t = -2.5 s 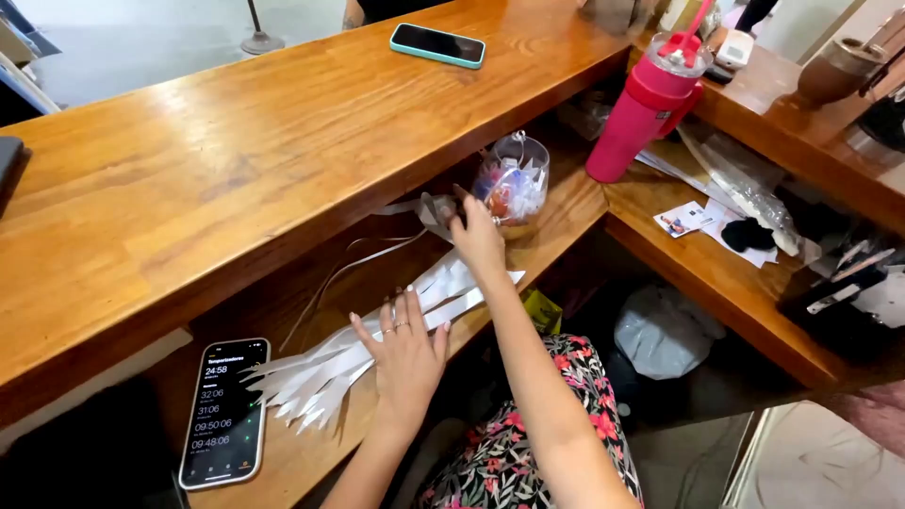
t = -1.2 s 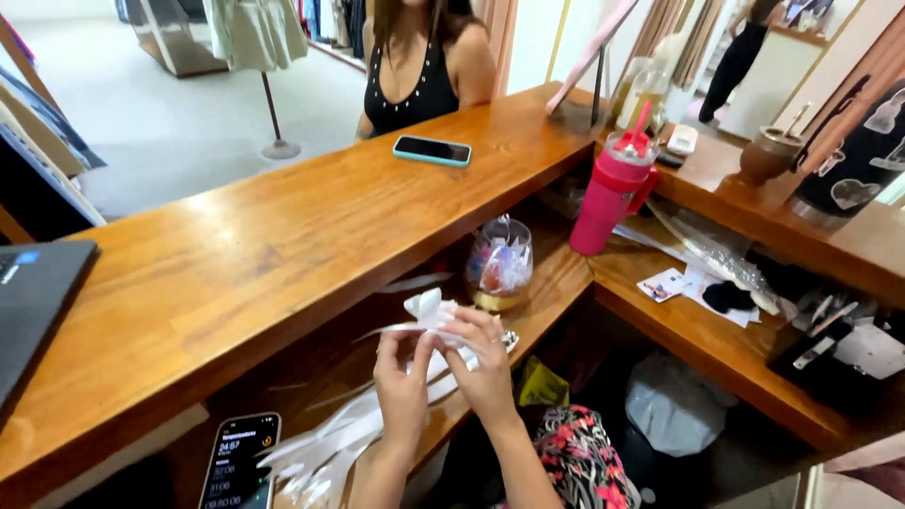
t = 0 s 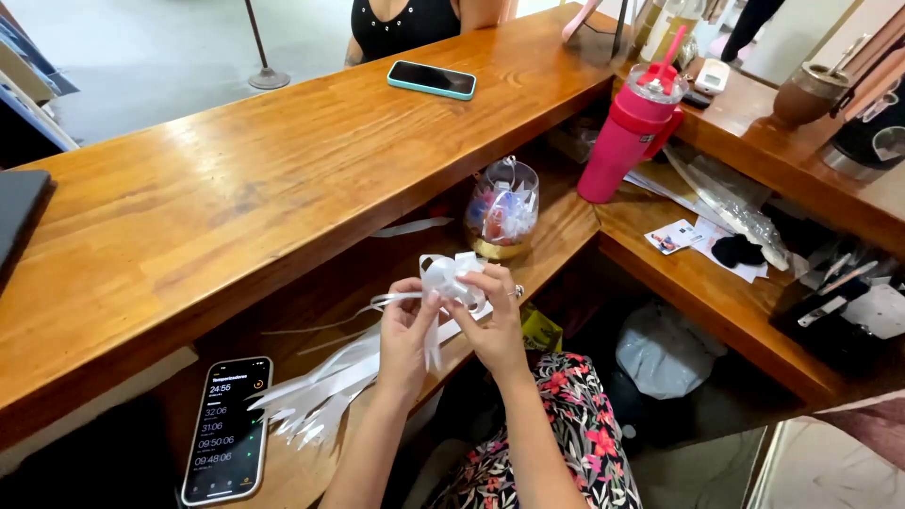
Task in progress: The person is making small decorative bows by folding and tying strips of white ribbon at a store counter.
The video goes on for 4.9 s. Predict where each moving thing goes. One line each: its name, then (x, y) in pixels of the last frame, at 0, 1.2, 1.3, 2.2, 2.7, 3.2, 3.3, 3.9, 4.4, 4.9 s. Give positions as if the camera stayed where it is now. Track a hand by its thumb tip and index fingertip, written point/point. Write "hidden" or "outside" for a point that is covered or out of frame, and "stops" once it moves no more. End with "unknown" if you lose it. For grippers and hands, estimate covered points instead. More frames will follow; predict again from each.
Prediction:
white ribbon pull bow: (450, 279) (446, 290) (444, 290) (467, 292) (429, 296) (402, 318) (393, 327) (355, 339) (386, 332) (415, 313)
left hand: (438, 294)/(429, 284) (424, 300)/(415, 298) (421, 301)/(413, 300) (368, 318)/(381, 302) (325, 313)/(329, 307) (264, 319)/(224, 306) (277, 316)/(202, 325) (476, 306)/(472, 302) (435, 327)/(434, 325) (435, 316)/(432, 321)
right hand: (446, 301)/(462, 273) (476, 286)/(477, 289) (480, 285)/(481, 291) (540, 274)/(531, 281) (565, 276)/(557, 274) (558, 275)/(552, 283) (549, 276)/(543, 281) (486, 291)/(488, 297) (540, 278)/(538, 283) (469, 292)/(463, 292)

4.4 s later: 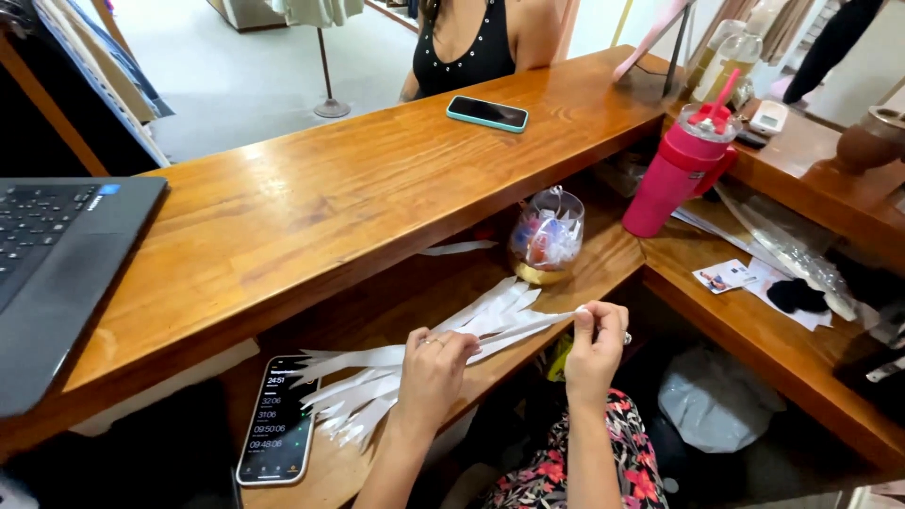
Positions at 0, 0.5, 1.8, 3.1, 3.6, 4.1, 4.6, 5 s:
white ribbon pull bow: (431, 346) (461, 330) (453, 338) hidden hidden hidden hidden hidden
bundle of white ribbon strips: (403, 368) (403, 368) (403, 368) (415, 344) (402, 349) stops
white ribbon strip: (458, 247) (458, 247) (458, 247) (458, 247) (447, 256) (436, 264) (427, 271) (410, 285)
left hand: (478, 346)/(477, 344) (480, 335)/(477, 339) (422, 374)/(435, 345) (484, 417)/(442, 351) (500, 378)/(461, 319) (512, 381)/(467, 322) stops
right hand: (585, 307)/(583, 312) (514, 315)/(508, 314) (476, 346)/(467, 330) (465, 342)/(458, 311) (446, 269)/(441, 244) (419, 274)/(429, 265) (428, 291)/(438, 284) (427, 290)/(440, 272)

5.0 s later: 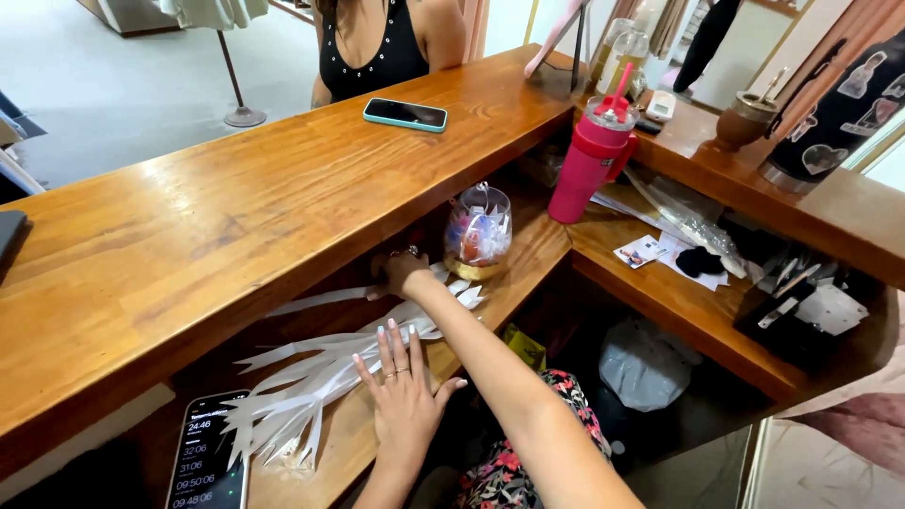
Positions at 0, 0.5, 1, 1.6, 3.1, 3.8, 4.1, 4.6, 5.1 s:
bundle of white ribbon strips: (346, 361) (346, 361) (346, 361) (363, 359) (374, 384) (361, 292) (359, 297) (358, 294) (370, 284)
white ribbon strip: (346, 294) (358, 289) (376, 331) (384, 389) hidden hidden hidden hidden hidden
white ribbon pull bow: hidden hidden hidden hidden hidden hidden hidden (323, 347) (359, 349)
left hand: (464, 380)/(411, 329) (464, 382)/(413, 331) (360, 313)/(382, 305) (397, 375)/(364, 321) (392, 405)/(396, 374) (343, 323)/(336, 278) (351, 342)/(339, 275) (393, 329)/(384, 293) (409, 346)/(394, 338)
right hand: (366, 297)/(377, 277) (387, 286)/(388, 280) (429, 335)/(426, 328) (432, 352)/(428, 312) (446, 358)/(426, 359) (413, 312)/(405, 302) (382, 336)/(386, 276) (422, 317)/(426, 299) (422, 329)/(423, 322)

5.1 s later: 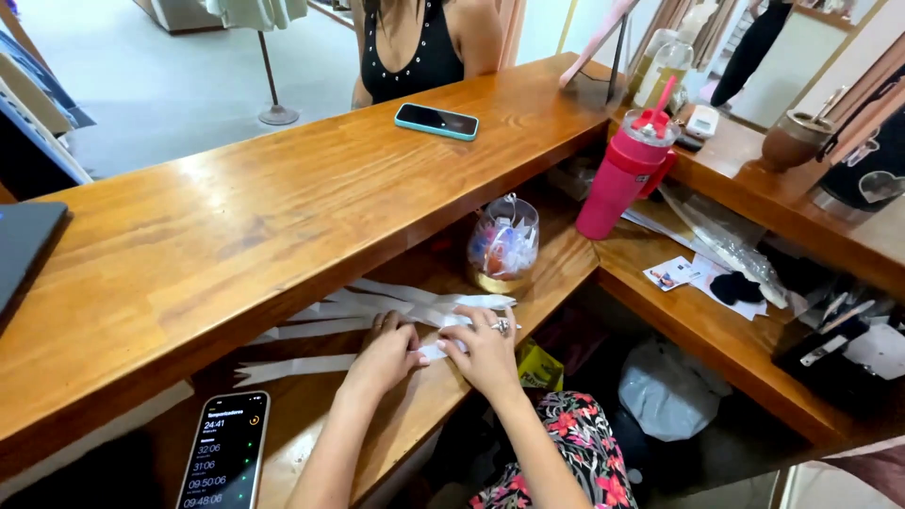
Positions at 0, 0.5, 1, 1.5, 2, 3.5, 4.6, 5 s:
white ribbon pull bow: (375, 359) (384, 361) (416, 323) (445, 328) (473, 304) (465, 320) (402, 377) (430, 371)
left hand: (426, 359)/(412, 349) (446, 360)/(444, 337) (389, 331)/(394, 320) (437, 322)/(433, 316) (430, 253)/(428, 243) (477, 303)/(476, 299) (181, 187)/(196, 196) (134, 197)/(132, 200)
right hand: (441, 343)/(442, 336) (445, 353)/(444, 342) (501, 317)/(504, 319) (423, 330)/(422, 315) (474, 303)/(467, 304) (447, 307)/(449, 290) (404, 370)/(408, 381) (426, 364)/(429, 373)

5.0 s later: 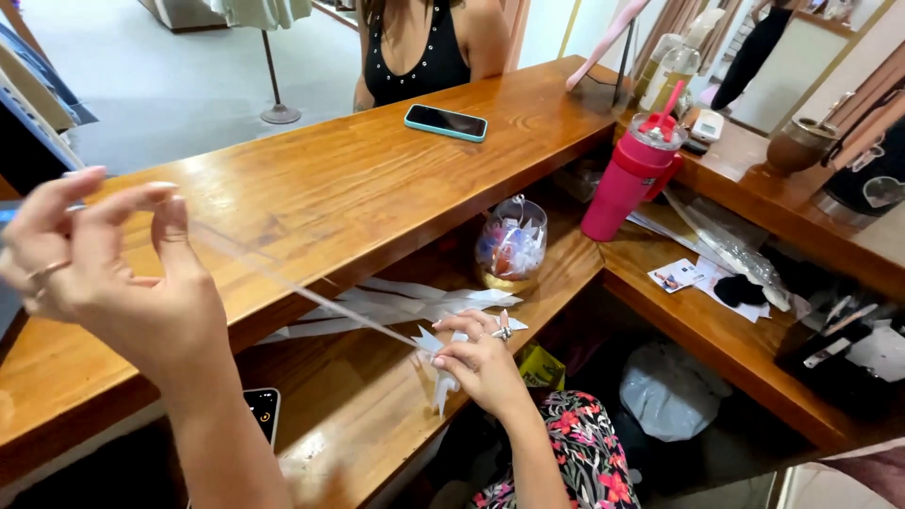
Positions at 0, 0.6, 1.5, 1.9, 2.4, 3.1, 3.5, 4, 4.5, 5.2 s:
white ribbon pull bow: (441, 365) (461, 375) (419, 370) (431, 368) (435, 368) (443, 382) (449, 374) (471, 343) (471, 345) (451, 322)
left hand: (164, 186)/(163, 189) (483, 362)/(464, 323) (268, 368)/(272, 363) (332, 378)/(351, 355) (330, 353)/(318, 358) (442, 361)/(455, 348) (433, 342)/(439, 343) (405, 318)/(401, 337) (409, 323)/(395, 342) (430, 343)/(444, 328)
right hand: (435, 360)/(438, 369) (459, 372)/(460, 362) (417, 349)/(412, 359) (456, 320)/(431, 307) (432, 434)/(429, 348) (438, 396)/(434, 368) (479, 333)/(434, 358) (525, 333)/(463, 340) (544, 337)/(464, 324) (459, 331)/(448, 331)

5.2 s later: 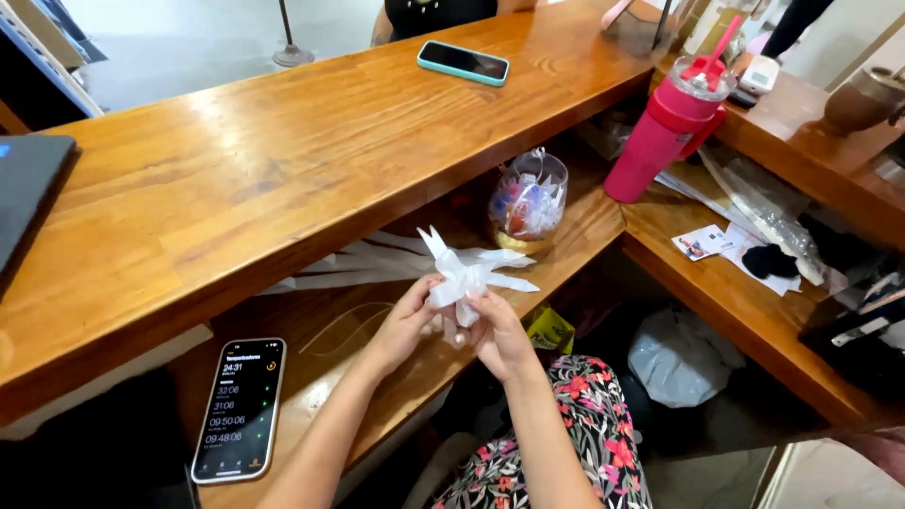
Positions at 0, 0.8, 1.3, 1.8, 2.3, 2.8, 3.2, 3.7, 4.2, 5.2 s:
white ribbon pull bow: (458, 283) (451, 313) (447, 328) (446, 323) (446, 308) (439, 311) (430, 300) stops
white ribbon strip: hidden hidden hidden hidden (432, 257) (437, 254) (422, 291) (435, 266) (455, 297) (468, 271)
left hand: (436, 303)/(451, 289) (438, 320)/(427, 324) (399, 311)/(401, 315) (436, 316)/(443, 304) (464, 331)/(473, 311) (460, 316)/(449, 285) (411, 253)/(417, 232) (421, 188)/(446, 196) (467, 241)/(453, 247) (478, 249)/(474, 248)
right hand: (467, 293)/(455, 292) (442, 305)/(460, 317) (442, 323)/(451, 312) (446, 322)/(450, 297) (432, 282)/(439, 260) (453, 273)/(451, 252) (447, 328)/(448, 309) (443, 342)/(443, 333) (457, 283)/(469, 256) (478, 270)/(469, 280)

